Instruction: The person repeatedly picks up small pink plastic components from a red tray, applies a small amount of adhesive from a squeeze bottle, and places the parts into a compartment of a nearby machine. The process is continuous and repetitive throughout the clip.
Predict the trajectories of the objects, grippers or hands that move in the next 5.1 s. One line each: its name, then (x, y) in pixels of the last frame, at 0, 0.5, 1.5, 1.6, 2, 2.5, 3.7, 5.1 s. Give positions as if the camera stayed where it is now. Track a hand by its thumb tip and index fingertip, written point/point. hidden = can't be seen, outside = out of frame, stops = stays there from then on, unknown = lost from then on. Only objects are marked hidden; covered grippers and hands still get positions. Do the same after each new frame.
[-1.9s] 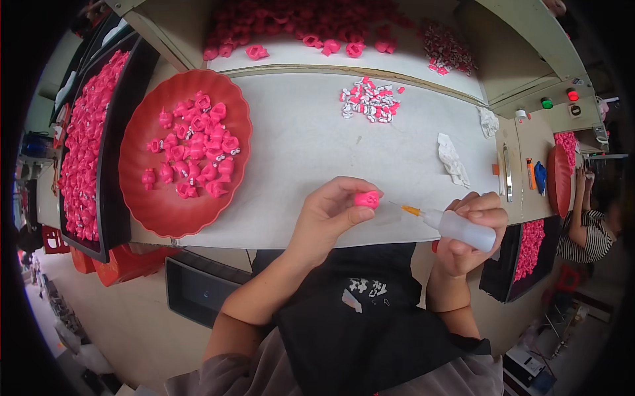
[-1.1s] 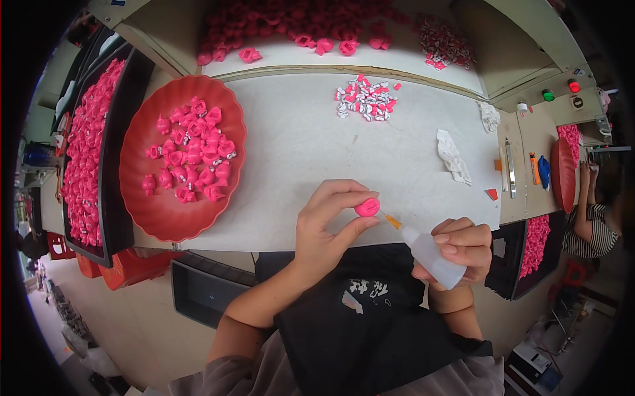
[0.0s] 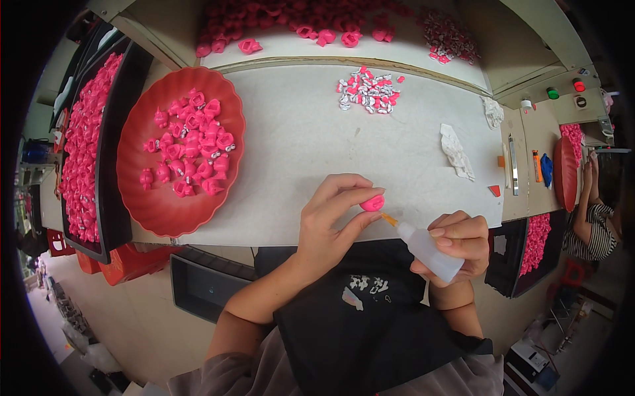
needle-tip glue bottle: (433, 252) (449, 101) (432, 201) (431, 208) (422, 229) (428, 250) (414, 238) (427, 241)
pink plastic toy body: (372, 203) (338, 177) (369, 199) (372, 202) (379, 208) (392, 233) (378, 225) (393, 228)
tiny white and pink insert: hidden hidden (386, 193) (384, 197) (383, 200) hidden hidden (401, 221)
left hand: (376, 212)/(377, 191) (344, 192)/(345, 170) (376, 213)/(374, 192) (379, 215)/(376, 194) (385, 219)/(387, 202) (396, 238)/(399, 228) (380, 229)/(388, 223) (393, 235)/(399, 220)
right hand: (397, 267)/(437, 242) (432, 105)/(438, 92) (391, 199)/(391, 188) (390, 204)/(390, 194) (388, 224)/(388, 197) (394, 243)/(389, 219) (383, 240)/(371, 210) (390, 242)/(395, 212)

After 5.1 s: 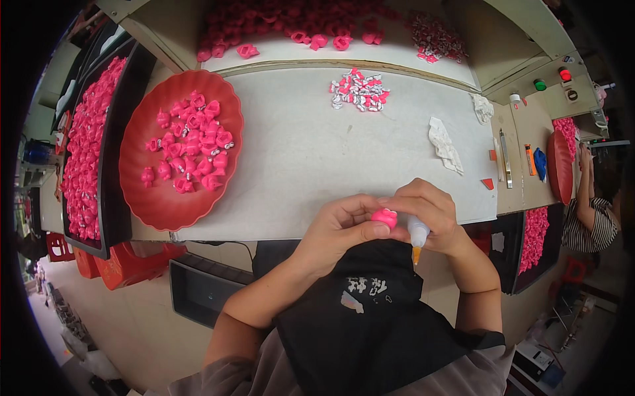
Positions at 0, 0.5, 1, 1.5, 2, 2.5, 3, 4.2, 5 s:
needle-tip glue bottle: (418, 231) (364, 229) (427, 181) (428, 181) (434, 164) (469, 166) (471, 207) (427, 238) (440, 223)
pink plastic toy body: (384, 219) (336, 214) hidden hidden hidden hidden hidden hidden hidden
pink plastic toy body: (372, 38) (372, 38) (372, 38) (358, 61) (340, 94) (347, 180) (354, 192) (365, 196) (360, 194)
left hand: (383, 225)/(389, 211) (327, 212)/(340, 203) (198, 141)/(187, 120) (360, 45)/(350, 29) (350, 99)/(348, 78) (345, 180)/(351, 158) (358, 205)/(363, 179) (370, 208)/(372, 181) (364, 206)/(368, 180)
right hand: (382, 233)/(384, 202) (344, 221)/(330, 197) (394, 180)/(412, 137) (410, 190)/(434, 158) (423, 172)/(429, 138) (468, 172)/(470, 156) (457, 226)/(485, 190) (393, 258)/(434, 229) (410, 239)/(449, 210)

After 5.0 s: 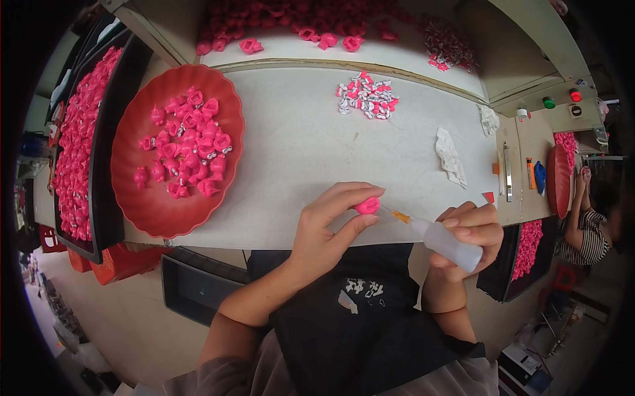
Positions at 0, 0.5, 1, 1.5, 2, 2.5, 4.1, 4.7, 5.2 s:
needle-tip glue bottle: (449, 245) (425, 95) (384, 92) (394, 96) (441, 170) (435, 208) (412, 259) (408, 262) (409, 255)
pink plastic toy body: (367, 206) (346, 195) (344, 191) (351, 199) (370, 201) (368, 215) (373, 241) (367, 240) (369, 237)
tiny white and pink insert: hidden hidden hidden hidden (403, 170) (391, 209) hidden hidden hidden
left hand: (371, 218)/(377, 193) (344, 206)/(348, 183) (334, 193)/(334, 171) (337, 199)/(339, 175) (352, 206)/(356, 181) (372, 225)/(373, 200) (378, 245)/(391, 232) (374, 246)/(386, 234) (375, 241)/(386, 229)
right hand: (418, 258)/(460, 232) (411, 102)/(414, 93) (383, 100)/(391, 89) (390, 101)/(393, 90) (412, 174)/(407, 166) (393, 214)/(394, 205) (384, 248)/(377, 228) (384, 245)/(373, 229) (381, 245)/(371, 224)

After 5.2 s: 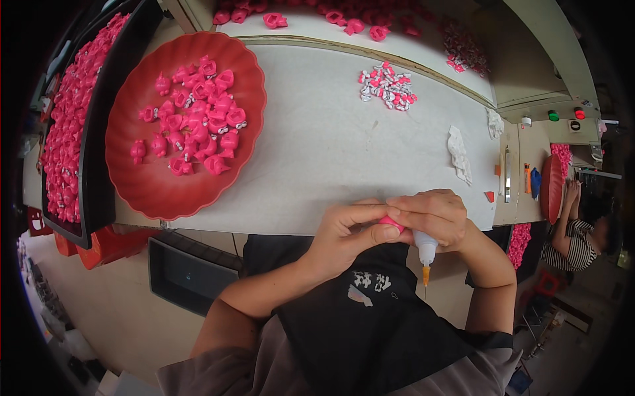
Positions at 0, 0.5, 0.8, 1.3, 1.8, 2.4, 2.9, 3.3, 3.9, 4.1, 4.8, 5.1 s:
needle-tip glue bottle: (426, 245) (432, 230) (430, 231) (443, 198) (442, 199) (450, 190) (490, 228) (455, 255) (446, 255) (451, 256) (475, 145) (431, 97)
pink plastic toy body: (412, 31) (412, 31) (412, 31) (412, 31) (408, 73) (396, 155) (389, 200) (383, 201) (385, 202) (386, 202) (352, 178) (359, 182)
left hand: (393, 230)/(403, 218) (401, 224)/(405, 213) (398, 227)/(403, 216) (212, 139)/(203, 112) (402, 40)/(401, 26) (383, 142)/(388, 136) (392, 215)/(400, 192) (386, 214)/(394, 188) (385, 214)/(395, 190) (388, 217)/(398, 193) (357, 194)/(362, 166) (363, 197)/(370, 169)
right hand: (397, 234)/(391, 212) (392, 228)/(399, 203) (393, 230)/(401, 205) (414, 193)/(429, 163) (418, 194)/(426, 178) (435, 195)/(456, 165) (482, 244)/(500, 217) (423, 271)/(464, 248) (412, 273)/(454, 248) (419, 272)/(459, 248) (459, 151)/(472, 133) (415, 99)/(418, 91)

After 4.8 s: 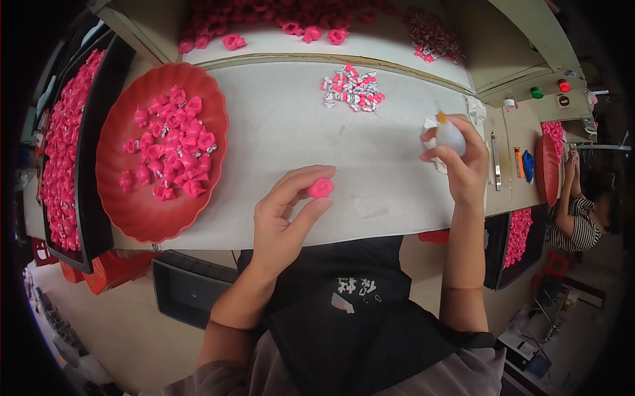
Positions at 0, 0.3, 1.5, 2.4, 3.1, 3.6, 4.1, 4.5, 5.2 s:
needle-tip glue bottle: (449, 138) (404, 92) (422, 201) (415, 246) (400, 239) (389, 242) (390, 226) (422, 199) (450, 188)
pink plastic toy body: (319, 188) (328, 191) (361, 205) (380, 231) (366, 225) (352, 227) (350, 218) (194, 162) hidden
pink plastic toy body: (368, 17) (368, 17) (368, 17) (368, 17) (368, 17) (368, 17) (368, 17) (368, 17) (386, 25)
left hand: (327, 203)/(329, 175) (334, 206)/(337, 177) (368, 218)/(368, 193) (382, 237)/(395, 223) (365, 225)/(382, 214) (350, 228)/(370, 213) (355, 228)/(361, 212) (204, 172)/(193, 139) (384, 36)/(377, 27)
right hand: (433, 146)/(445, 125) (387, 98)/(390, 89) (380, 207)/(382, 199) (379, 242)/(378, 215) (371, 235)/(362, 209) (358, 237)/(347, 210) (350, 227)/(342, 201) (386, 200)/(394, 169) (436, 193)/(455, 163)

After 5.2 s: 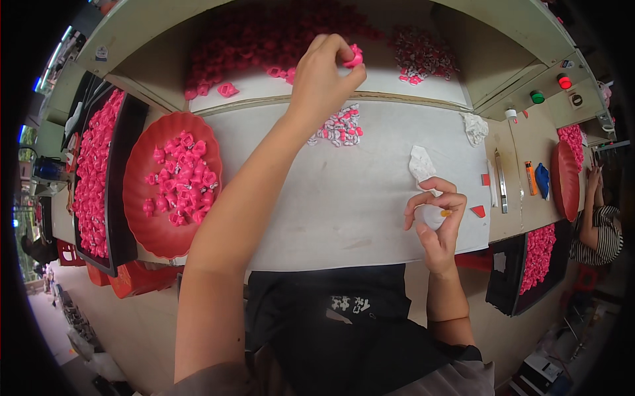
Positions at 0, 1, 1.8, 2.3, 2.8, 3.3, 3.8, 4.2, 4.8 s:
needle-tip glue bottle: (430, 216) (391, 289) (392, 291) (405, 272) (381, 123) (397, 154) (383, 249) (382, 254) (383, 271)
pink plastic toy body: (352, 56) (327, 239) (333, 239) (326, 234) (307, 219) (311, 220) (335, 236) (338, 237) (350, 255)
tiny white and pink insert: hidden hidden hidden hidden hidden (364, 150) (342, 234) (346, 235) hidden
left hand: (355, 67)/(346, 60) (336, 253)/(336, 229) (343, 250)/(343, 227) (333, 244)/(335, 223) (313, 231)/(314, 210) (318, 232)/(319, 212) (346, 246)/(345, 228) (348, 246)/(349, 230) (353, 261)/(365, 248)
right hand: (416, 222)/(433, 189) (359, 304)/(396, 283) (359, 304)/(394, 283) (378, 286)/(413, 260) (369, 130)/(376, 120) (367, 157)/(369, 147) (347, 240)/(343, 229) (349, 240)/(346, 230) (356, 262)/(349, 241)

